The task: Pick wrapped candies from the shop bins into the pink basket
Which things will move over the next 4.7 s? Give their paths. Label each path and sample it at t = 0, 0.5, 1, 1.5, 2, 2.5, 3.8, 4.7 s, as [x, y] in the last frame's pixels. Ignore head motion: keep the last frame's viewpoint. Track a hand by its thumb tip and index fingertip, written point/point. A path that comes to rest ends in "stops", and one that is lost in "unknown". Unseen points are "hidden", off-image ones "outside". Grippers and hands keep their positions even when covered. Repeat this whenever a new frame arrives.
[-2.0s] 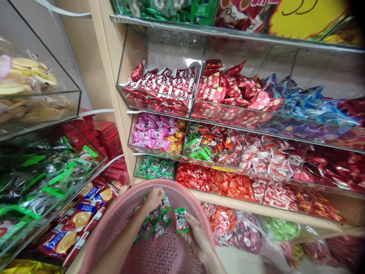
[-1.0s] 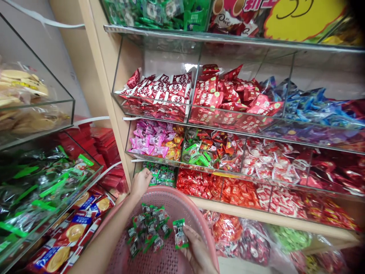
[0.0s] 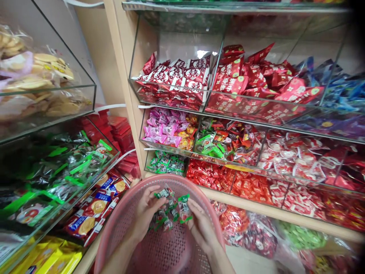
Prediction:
green-edged wrapped candy: [184, 209] [181, 217] [172, 234] [176, 235] [178, 238] [178, 237] [184, 221] [187, 229]
small green wrapped candy: hidden hidden hidden hidden [158, 194] hidden [163, 160] hidden
left hand: [165, 197]/[161, 188] [167, 210]/[169, 200] [154, 212]/[158, 217] [160, 206]/[164, 202] [157, 197]/[164, 191] [163, 194]/[170, 188] [166, 164]/[161, 157] [169, 208]/[169, 199]
right hand: [188, 204]/[186, 200] [185, 210]/[181, 205] [177, 223]/[172, 222] [178, 228]/[177, 226] [179, 231]/[179, 229] [178, 231]/[179, 230] [190, 219]/[188, 217] [192, 224]/[188, 222]

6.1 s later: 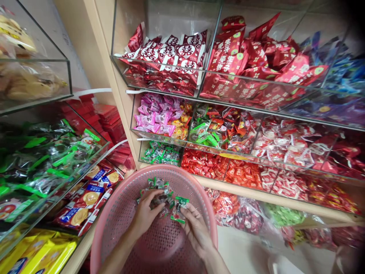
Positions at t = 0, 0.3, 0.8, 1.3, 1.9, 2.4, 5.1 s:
small green wrapped candy: [160, 199] [154, 197] [142, 196] [141, 201] hidden hidden hidden
left hand: [163, 203]/[163, 193] [159, 199]/[157, 191] [150, 192]/[151, 189] [144, 205]/[149, 196] [147, 180]/[150, 179] [147, 150]/[150, 151] unknown

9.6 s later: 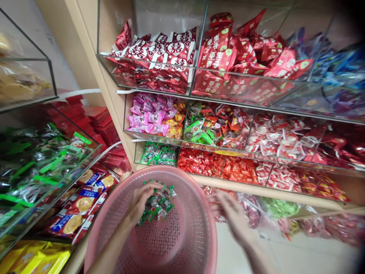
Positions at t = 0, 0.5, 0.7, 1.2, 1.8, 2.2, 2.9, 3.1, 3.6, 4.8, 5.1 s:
small green wrapped candy: hidden [167, 197] [166, 201] [166, 209] [171, 200] [172, 208] hidden hidden hidden hidden hidden
left hand: [154, 189]/[162, 190] [163, 189]/[164, 190] [162, 191]/[162, 195] [165, 200]/[167, 201] [172, 190]/[171, 195] [171, 200]/[172, 202] [151, 184]/[154, 181] [148, 163]/[149, 162] [153, 162]/[149, 157] [162, 204]/[160, 213] [159, 205]/[155, 215]

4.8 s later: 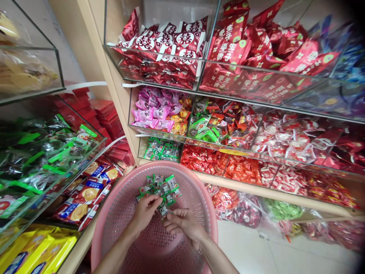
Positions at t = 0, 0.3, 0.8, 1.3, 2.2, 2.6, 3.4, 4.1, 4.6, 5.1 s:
small green wrapped candy: [163, 210] [159, 213] [138, 196] hidden hidden hidden hidden hidden hidden hidden
small green wrapped candy: hidden hidden hidden hidden [166, 179] [166, 185] [173, 216] [168, 227] [140, 197] [141, 189]
left hand: [163, 198]/[161, 207] [160, 199]/[157, 209] [140, 187]/[141, 189] [152, 148]/[151, 143] [160, 184]/[165, 178] [162, 193]/[164, 194] [170, 220]/[168, 225] [166, 225]/[164, 226] [143, 189]/[138, 195] [146, 188]/[140, 197]
right hand: [168, 214]/[166, 219] [164, 217]/[162, 224] [159, 195]/[163, 200] [157, 195]/[162, 205] [173, 174]/[169, 181] [171, 185]/[169, 186] [179, 207]/[178, 213] [167, 211]/[166, 215] [209, 205]/[207, 199] [209, 209]/[212, 201]

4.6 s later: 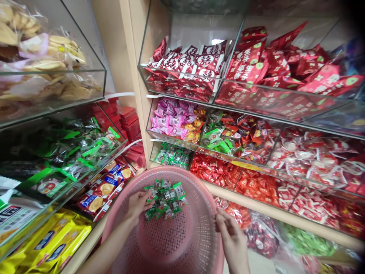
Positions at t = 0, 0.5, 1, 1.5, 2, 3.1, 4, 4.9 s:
pink plastic basket: [163, 228] [163, 221] [165, 218] [166, 217] [166, 216] [161, 237] [161, 237] [160, 230]
small green wrapped candy: [149, 198] [151, 191] [166, 155] hidden hidden hidden hidden hidden
small green wrapped candy: hidden hidden hidden hidden [166, 151] [172, 225] [178, 232] hidden
left hand: [153, 190]/[147, 196] [155, 190]/[149, 198] [168, 158]/[166, 157] [174, 157]/[167, 151] [167, 153]/[165, 153] [169, 216]/[168, 221] [173, 230]/[167, 239] [178, 186]/[173, 190]
right hand: [217, 216]/[216, 211] [217, 222]/[221, 214] [216, 222]/[221, 217] [218, 225]/[222, 220] [218, 220]/[227, 210] [178, 216]/[175, 227] [187, 223]/[185, 235] [216, 236]/[215, 226]

